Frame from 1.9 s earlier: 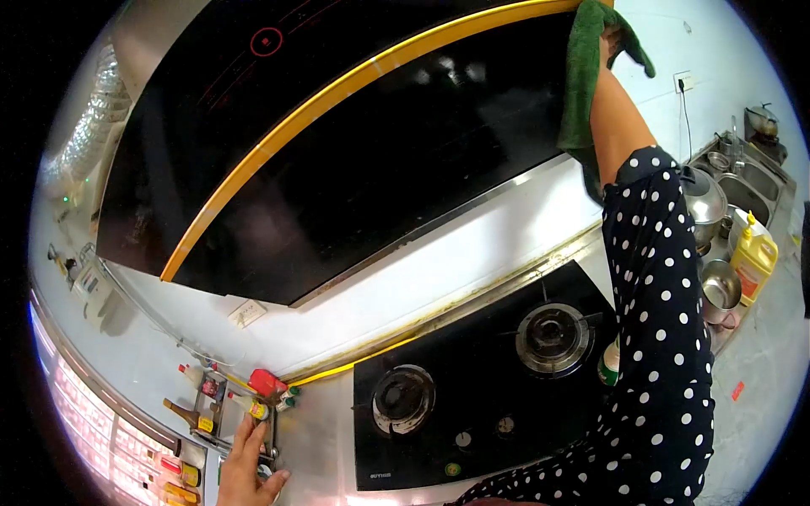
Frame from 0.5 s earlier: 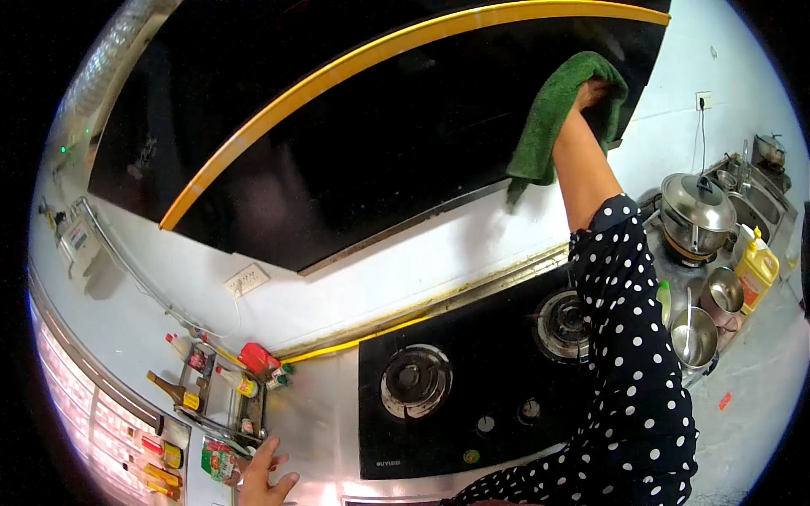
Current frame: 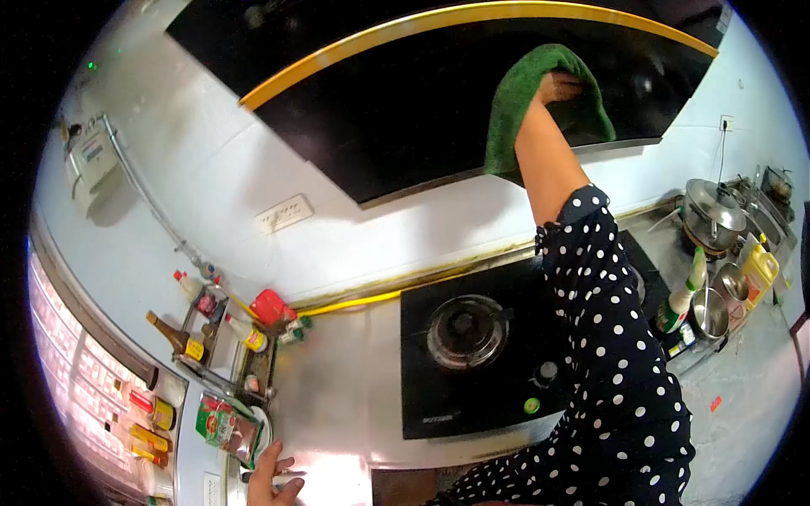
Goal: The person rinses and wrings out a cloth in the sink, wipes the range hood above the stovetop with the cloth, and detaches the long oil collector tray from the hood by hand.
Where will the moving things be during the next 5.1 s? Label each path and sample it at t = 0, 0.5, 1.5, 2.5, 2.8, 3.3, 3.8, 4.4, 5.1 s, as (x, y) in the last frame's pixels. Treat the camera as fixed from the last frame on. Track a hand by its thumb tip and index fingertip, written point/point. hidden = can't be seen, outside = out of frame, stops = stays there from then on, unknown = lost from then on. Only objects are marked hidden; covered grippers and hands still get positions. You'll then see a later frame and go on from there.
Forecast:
green cloth: (525, 89) (333, 148) (338, 191) (339, 190) (319, 170) (323, 163) (338, 208) (398, 214) (406, 258)
left hand: (301, 480)/(282, 445) outside/(245, 491) (305, 490)/(288, 461) (350, 483)/(334, 460) (351, 492)/(335, 468) (355, 481)/(341, 460) (372, 464)/(363, 443) (367, 465)/(359, 443) (388, 405)/(387, 386)
right hand: (539, 56)/(577, 78) (335, 99)/(382, 102) (322, 120)/(301, 131) (310, 117)/(288, 133) (304, 94)/(282, 112) (300, 105)/(280, 124) (315, 151)/(302, 171) (374, 155)/(367, 163) (393, 206)/(383, 200)

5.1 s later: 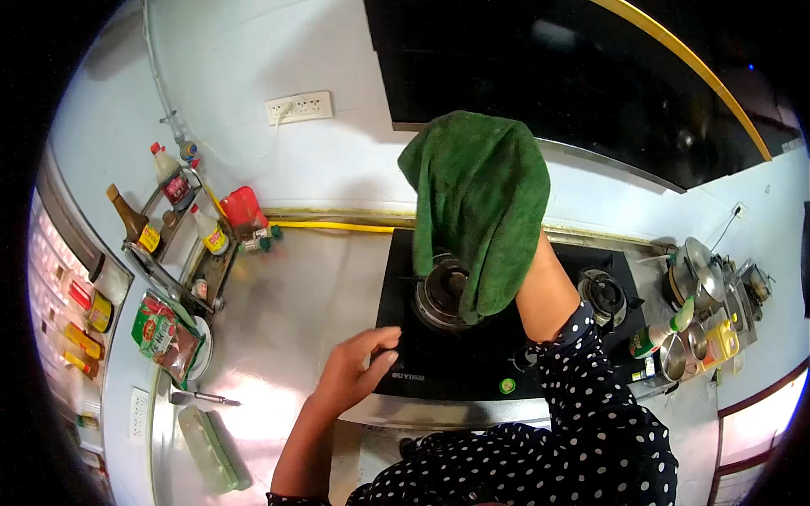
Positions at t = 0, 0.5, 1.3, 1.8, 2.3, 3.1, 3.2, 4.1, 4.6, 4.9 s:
green cloth: (478, 196) (440, 318) (425, 86) (597, 143) (517, 160) (571, 134) (568, 132) (575, 152) (713, 225) (705, 241)
left hand: (391, 357)/(395, 335) (428, 269)/(435, 250) (451, 82)/(430, 69) (595, 141)/(594, 138) (496, 109)/(511, 113) (576, 107)/(571, 98) (569, 104)/(566, 97) (579, 104)/(583, 101) (731, 180)/(730, 184) (729, 187)/(726, 187)
right hand: (493, 136)/(475, 125) (459, 302)/(432, 275) (692, 349)/(691, 337) (710, 338)/(704, 334) (693, 334)/(689, 325) (678, 326)/(674, 317) (676, 323)/(672, 314) (693, 358)/(690, 350) (709, 356)/(708, 348) (681, 334)/(674, 327)

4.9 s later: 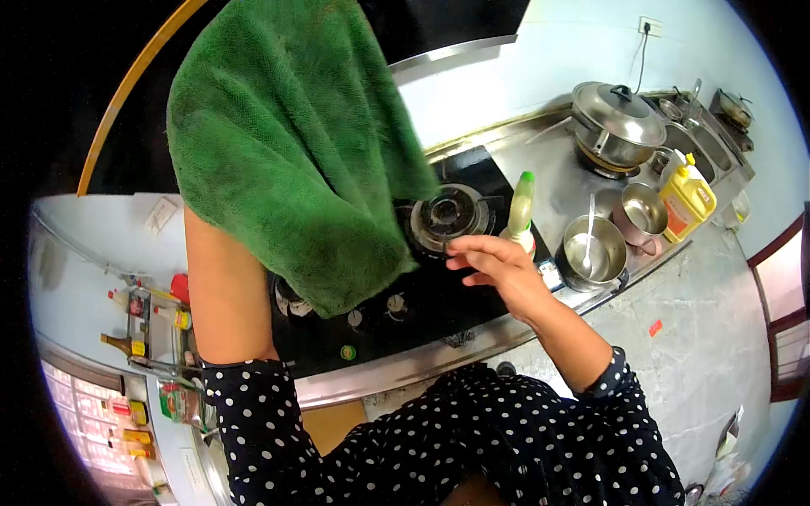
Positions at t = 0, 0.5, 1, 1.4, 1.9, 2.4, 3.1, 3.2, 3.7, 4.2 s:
green cloth: (297, 145) (336, 229) (441, 265) (611, 226) (643, 229) (580, 174) outside outside (307, 30) outside
spray bottle with green nozzle: (519, 224) (519, 224) (519, 224) (519, 224) (519, 227) (359, 208) (352, 240) stops
left hand: (226, 78)/(257, 60) (291, 181)/(307, 169) (370, 269)/(381, 243) (477, 252)/(459, 205) (532, 225)/(513, 211) (360, 195)/(345, 190) (348, 239)/(329, 224) (335, 253)/(315, 236) (290, 319)/(276, 303) (281, 375)/(270, 366)
right hand: (471, 253)/(456, 245) (435, 248)/(411, 245) (448, 234)/(418, 220) (644, 219)/(635, 174) (655, 203)/(667, 171) (579, 153)/(580, 121) outside outside (291, 41)/(286, 20) outside

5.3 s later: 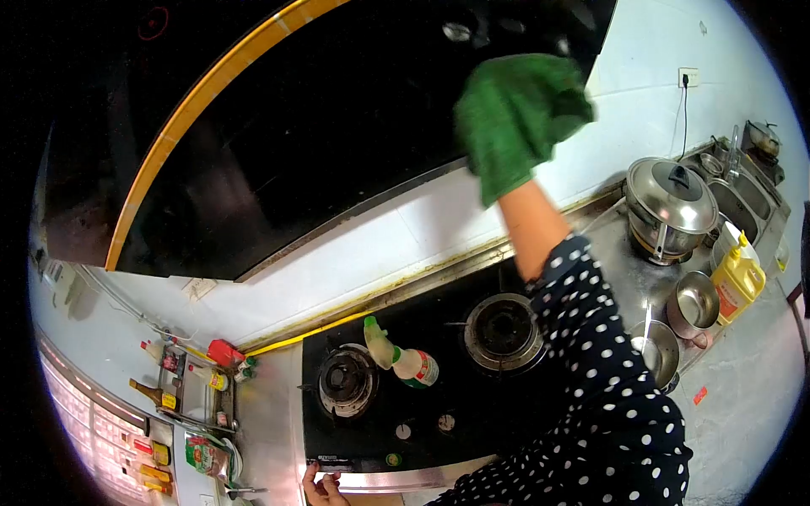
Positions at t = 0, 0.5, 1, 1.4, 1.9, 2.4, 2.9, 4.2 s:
green cloth: (521, 114) (524, 116) (497, 157) (579, 119) (388, 213) (480, 165) (336, 219) (434, 176)
left hand: (328, 478)/(316, 466) (327, 483)/(313, 471) (325, 476)/(315, 464) (319, 480)/(311, 469) (310, 485)/(303, 476) (304, 493)/(296, 483) (301, 503)/(294, 493) (303, 482)/(299, 473)
right hand: (473, 111)/(476, 97) (498, 110)/(500, 108) (469, 154)/(470, 132) (547, 104)/(551, 92) (368, 227)/(369, 216) (453, 165)/(461, 153) (323, 228)/(321, 210) (399, 176)/(406, 167)

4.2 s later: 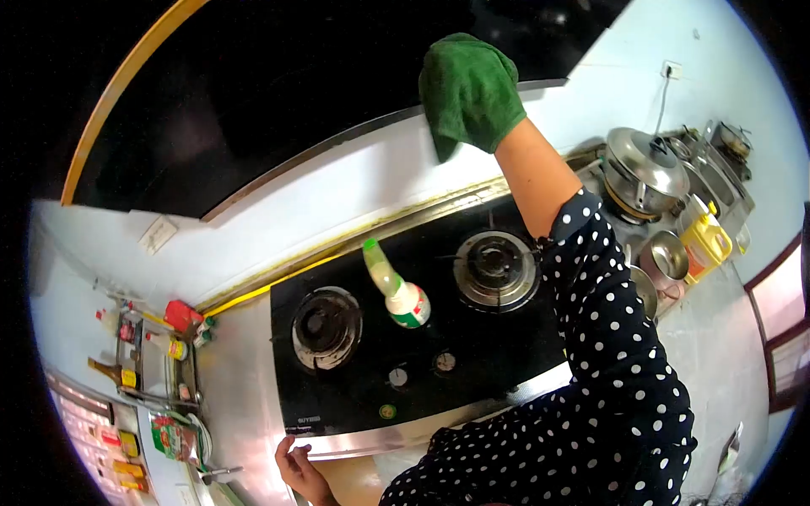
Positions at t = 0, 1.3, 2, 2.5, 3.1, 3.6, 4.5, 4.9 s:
green cloth: (468, 91) (455, 107) (363, 97) (239, 155) (248, 161) (186, 211) (162, 279) (219, 355)
left hand: (295, 451)/(288, 440) (300, 452)/(295, 440) (294, 458)/(289, 449) (291, 451)/(286, 442) (284, 477)/(279, 469) (272, 471)/(266, 463) (231, 421)/(233, 408) (182, 354)/(189, 330)
right hand: (432, 86)/(440, 79) (433, 92)/(433, 93) (334, 101)/(335, 66) (234, 154)/(233, 134) (227, 167)/(215, 152) (169, 216)/(161, 202) (150, 293)/(144, 281) (228, 355)/(216, 346)

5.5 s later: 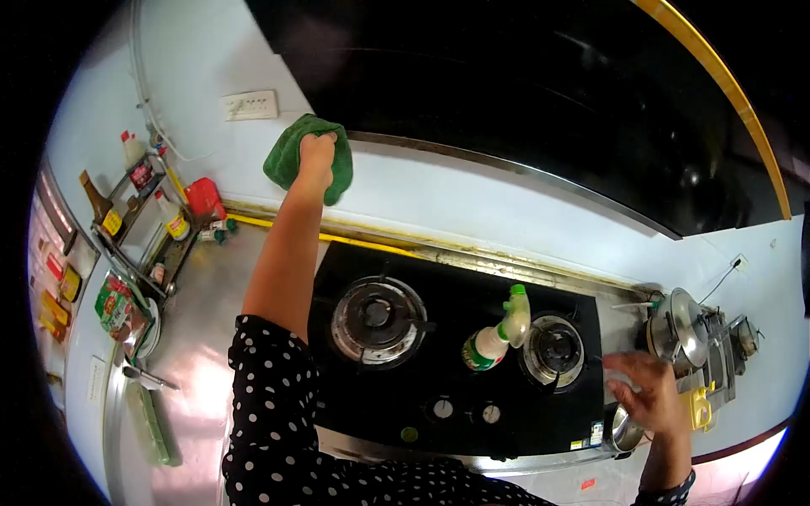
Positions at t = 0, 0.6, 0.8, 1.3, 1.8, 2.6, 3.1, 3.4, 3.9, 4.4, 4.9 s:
green cloth: (308, 156) (466, 178) (347, 146) (477, 172) (501, 173) (590, 208) (560, 167) (344, 115) (372, 119) (658, 200) (398, 92)
left hand: (333, 134)/(335, 131) (461, 150)/(459, 154) (366, 126)/(359, 124) (483, 151)/(482, 148) (515, 148)/(512, 141) (604, 198)/(601, 190) (576, 139)/(567, 129) (359, 81)/(357, 75) (392, 81)/(387, 77) (672, 180)/(665, 167) (407, 67)/(406, 52)
right hand: (609, 389)/(612, 363) (651, 404)/(649, 394) (650, 409)/(647, 401) (661, 417)/(657, 413) (662, 408)/(657, 403) (668, 419)/(663, 415) (670, 411)/(667, 406) (665, 415)/(661, 410) (666, 427)/(662, 422) (660, 434)/(657, 429) (654, 427)/(651, 421)

